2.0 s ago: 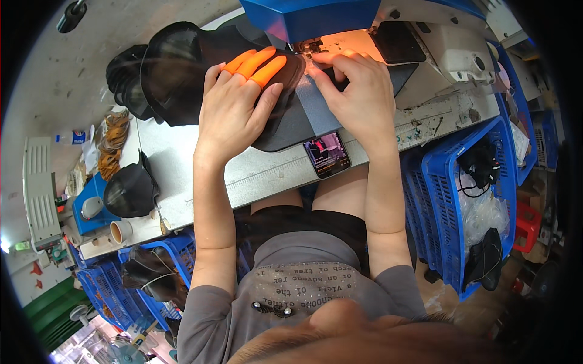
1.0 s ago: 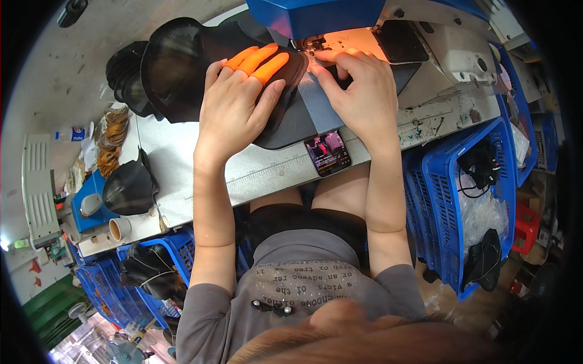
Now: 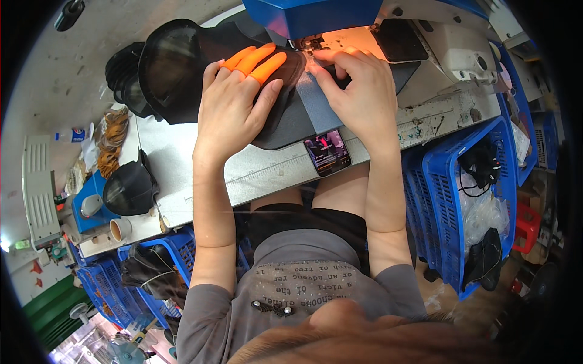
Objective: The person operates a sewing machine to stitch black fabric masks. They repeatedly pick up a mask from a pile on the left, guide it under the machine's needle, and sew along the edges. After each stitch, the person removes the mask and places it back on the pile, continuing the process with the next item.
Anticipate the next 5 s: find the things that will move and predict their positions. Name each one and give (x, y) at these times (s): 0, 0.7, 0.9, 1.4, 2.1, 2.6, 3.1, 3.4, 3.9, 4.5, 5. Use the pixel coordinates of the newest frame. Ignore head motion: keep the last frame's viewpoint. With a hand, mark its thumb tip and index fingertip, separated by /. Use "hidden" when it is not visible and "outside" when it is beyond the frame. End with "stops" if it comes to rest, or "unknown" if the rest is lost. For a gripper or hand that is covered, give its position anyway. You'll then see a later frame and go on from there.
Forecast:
black fabric piece: (206, 66) (207, 65) (206, 66) (206, 65) (206, 65) (206, 65) (206, 65) (206, 65) (213, 64) (221, 54) (220, 47)
left hand: (280, 83)/(271, 65) (280, 83)/(270, 65) (279, 83)/(269, 67) (281, 83)/(271, 64) (276, 83)/(271, 62) (276, 84)/(272, 62) (282, 83)/(271, 66) (279, 82)/(273, 64) (284, 86)/(279, 62) (286, 81)/(283, 54) (281, 80)/(281, 51)
right hand: (314, 69)/(320, 57) (315, 69)/(321, 57) (315, 69)/(321, 57) (314, 68)/(320, 57) (315, 68)/(321, 58) (316, 69)/(322, 57) (315, 69)/(321, 57) (315, 68)/(321, 57) (314, 68)/(322, 55) (314, 68)/(321, 53) (357, 72)/(356, 64)

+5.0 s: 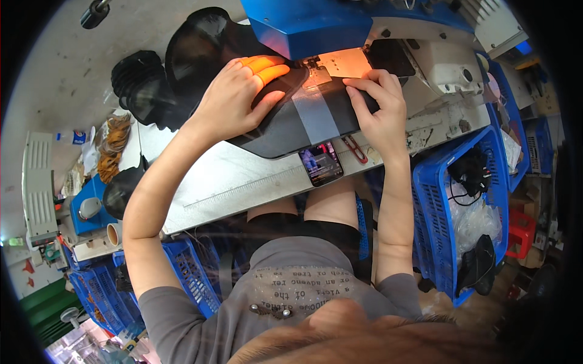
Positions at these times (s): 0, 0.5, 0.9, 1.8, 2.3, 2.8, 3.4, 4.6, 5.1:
black fabric piece: (225, 63) (226, 67) (225, 101) (221, 87) (241, 115) (217, 123) (178, 127) (123, 191) (123, 191)
left hand: (280, 96)/(280, 68) (279, 94)/(278, 69) (284, 91)/(277, 69) (267, 83)/(273, 64) (284, 87)/(278, 66) (271, 114)/(268, 89) (188, 142)/(186, 124) (172, 144)/(158, 130) (171, 98)/(169, 94)

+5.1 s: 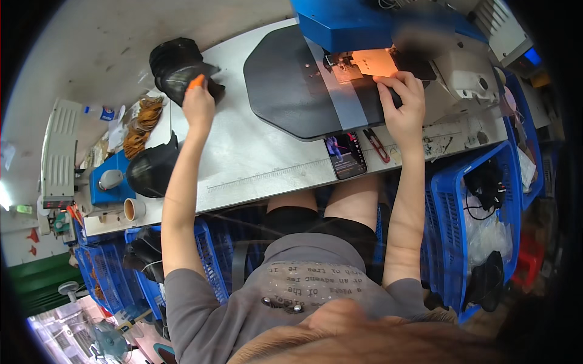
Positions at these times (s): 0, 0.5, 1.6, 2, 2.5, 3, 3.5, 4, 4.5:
black fabric piece: (189, 82) (269, 77) (269, 52) (271, 47) (272, 55) (277, 87) (282, 80) (270, 73) (276, 93)
left hand: (206, 84)/(204, 81) (302, 108)/(303, 90) (311, 83)/(318, 65) (310, 80)/(316, 63) (308, 79)/(316, 60) (322, 79)/(313, 67) (312, 84)/(307, 78) (306, 78)/(310, 59) (314, 78)/(304, 60)
right hand: (379, 86)/(379, 81) (340, 91)/(348, 83) (341, 78)/(344, 70) (362, 82)/(361, 76) (372, 86)/(371, 82) stops

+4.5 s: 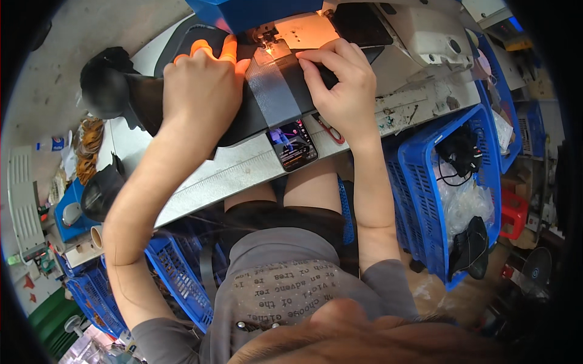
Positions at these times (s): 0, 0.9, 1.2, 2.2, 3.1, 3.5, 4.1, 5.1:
black fabric piece: (187, 98) (177, 127) (169, 138) (84, 162) (95, 199) stops
black fabric piece: (108, 93) (108, 93) (108, 93) (108, 93) (124, 96) (167, 67) (183, 68) (186, 49)
left hand: (239, 65)/(226, 46) (239, 140)/(223, 98) (208, 151)/(205, 114) (101, 170)/(96, 165) (143, 103)/(143, 98) (204, 86)/(203, 69) (244, 92)/(242, 63) (236, 74)/(244, 50)
right hand: (305, 63)/(304, 59) (306, 63)/(305, 59) (308, 62)/(307, 58) (316, 61)/(315, 56) (312, 60)/(309, 55) (291, 64)/(293, 57) (270, 65)/(281, 55) (271, 60)/(274, 51)

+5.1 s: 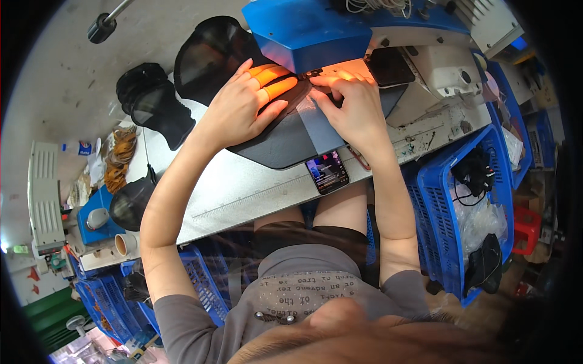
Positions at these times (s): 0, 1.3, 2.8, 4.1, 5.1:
black fabric piece: (232, 76) (228, 85) (228, 98) (221, 154) (128, 204)
left hand: (283, 104)/(289, 82) (290, 101)/(280, 80) (277, 94)/(276, 77) (281, 163)/(264, 125) (183, 130)/(181, 120)
right hand: (313, 93)/(315, 85) (337, 99)/(334, 92) (337, 101)/(336, 96) (337, 98)/(337, 94) (340, 95)/(338, 90)

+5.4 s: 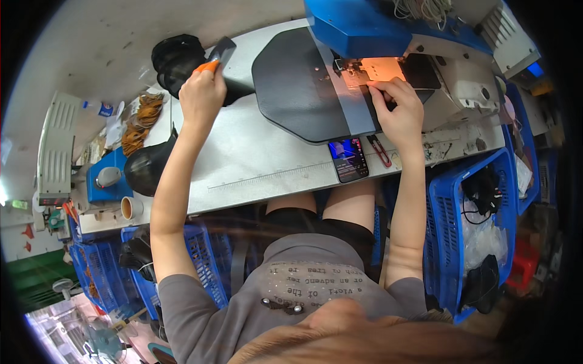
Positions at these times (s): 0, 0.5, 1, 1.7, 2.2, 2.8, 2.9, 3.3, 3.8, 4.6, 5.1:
black fabric piece: (217, 73) (287, 76) (281, 59) (282, 48) (284, 43) (271, 68) (273, 80) (284, 88) (272, 66) (279, 98) (264, 116)
left hand: (227, 68)/(216, 79) (325, 117)/(334, 95) (319, 91)/(329, 74) (313, 78)/(325, 67) (311, 77)/(326, 67) (321, 83)/(326, 66) (326, 86)/(326, 69) (310, 93)/(327, 78) (308, 80)/(325, 64) (315, 79)/(307, 74) (314, 138)/(307, 97)
right hand: (373, 89)/(373, 88) (360, 104)/(364, 94) (348, 83)/(355, 77) (349, 82)/(351, 76) (378, 89)/(377, 84) stops

